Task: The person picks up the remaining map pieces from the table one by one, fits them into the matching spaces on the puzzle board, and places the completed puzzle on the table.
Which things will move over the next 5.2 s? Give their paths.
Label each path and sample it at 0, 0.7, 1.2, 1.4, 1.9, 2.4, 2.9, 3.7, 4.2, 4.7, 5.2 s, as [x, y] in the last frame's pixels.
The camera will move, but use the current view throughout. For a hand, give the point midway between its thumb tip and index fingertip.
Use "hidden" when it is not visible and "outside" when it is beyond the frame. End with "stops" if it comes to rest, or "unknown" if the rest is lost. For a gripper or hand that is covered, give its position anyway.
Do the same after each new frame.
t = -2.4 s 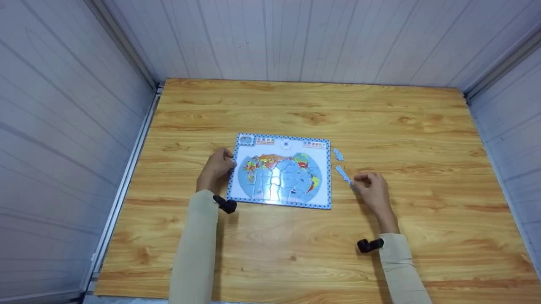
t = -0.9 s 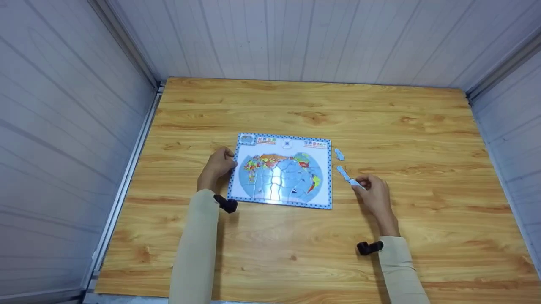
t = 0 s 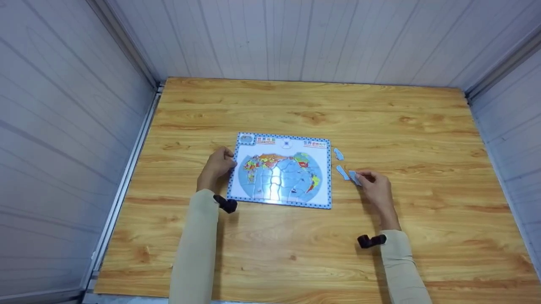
light blue puzzle piece: [354, 177] [345, 168] [338, 160] [334, 157] [328, 154] [322, 150] [313, 149] [301, 151] [293, 150] [290, 149] [287, 149]
right hand: [354, 172] [345, 163] [337, 155] [335, 153] [327, 150] [320, 145] [312, 144] [299, 147] [292, 146] [290, 146] [285, 146]

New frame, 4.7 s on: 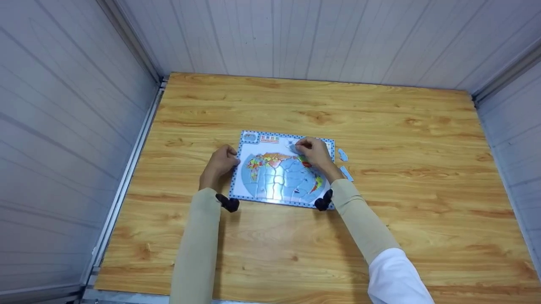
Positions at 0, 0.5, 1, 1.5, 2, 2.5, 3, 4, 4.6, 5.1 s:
right hand: [294, 145] [289, 145] [288, 147] [288, 148] [290, 149] [299, 149] [301, 150] [301, 151] [306, 151] [317, 151]

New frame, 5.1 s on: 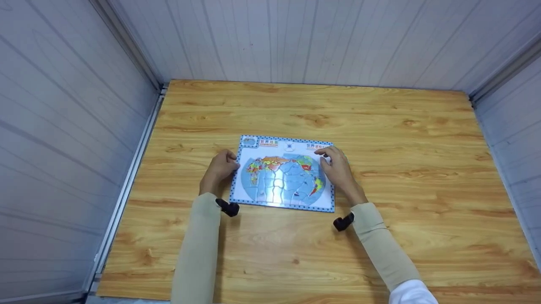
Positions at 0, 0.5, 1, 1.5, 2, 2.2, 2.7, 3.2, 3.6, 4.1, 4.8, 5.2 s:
long light blue puzzle piece: [345, 175] [345, 175] [345, 175] [345, 175] [345, 175] [345, 175] [345, 174] [344, 174] [344, 174] [345, 175] [340, 168] [333, 162]
right hand: [316, 154] [328, 155] [337, 159] [345, 162] [346, 164] [346, 167] [344, 172] [344, 174] [345, 173] [344, 173] [341, 165] [334, 160]

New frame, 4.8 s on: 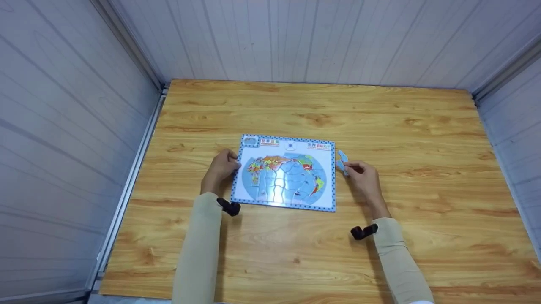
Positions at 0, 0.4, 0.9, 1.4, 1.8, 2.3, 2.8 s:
long light blue puzzle piece: [341, 167] [334, 161] [326, 156] [320, 154] [313, 152] [304, 151] [294, 150]
right hand: [342, 164] [335, 160] [326, 155] [321, 152] [314, 150] [305, 149] [295, 148]

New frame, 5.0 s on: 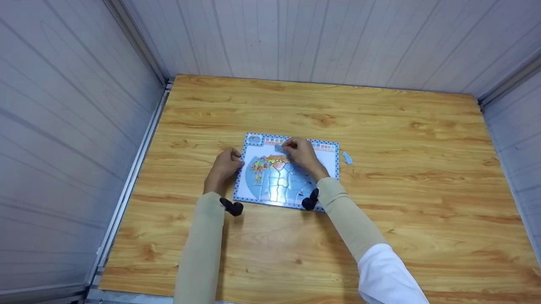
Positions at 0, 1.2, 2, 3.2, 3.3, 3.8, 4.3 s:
right hand: [281, 145] [278, 149] [284, 150] [291, 150] [292, 150] [299, 150] [310, 150]

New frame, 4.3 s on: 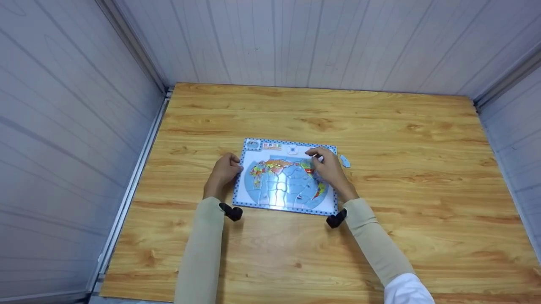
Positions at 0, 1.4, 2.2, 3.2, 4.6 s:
small light blue puzzle piece: [345, 161] [345, 161] [345, 161] [344, 161] [331, 156]
right hand: [307, 154] [333, 156] [343, 160] [343, 160] [332, 152]

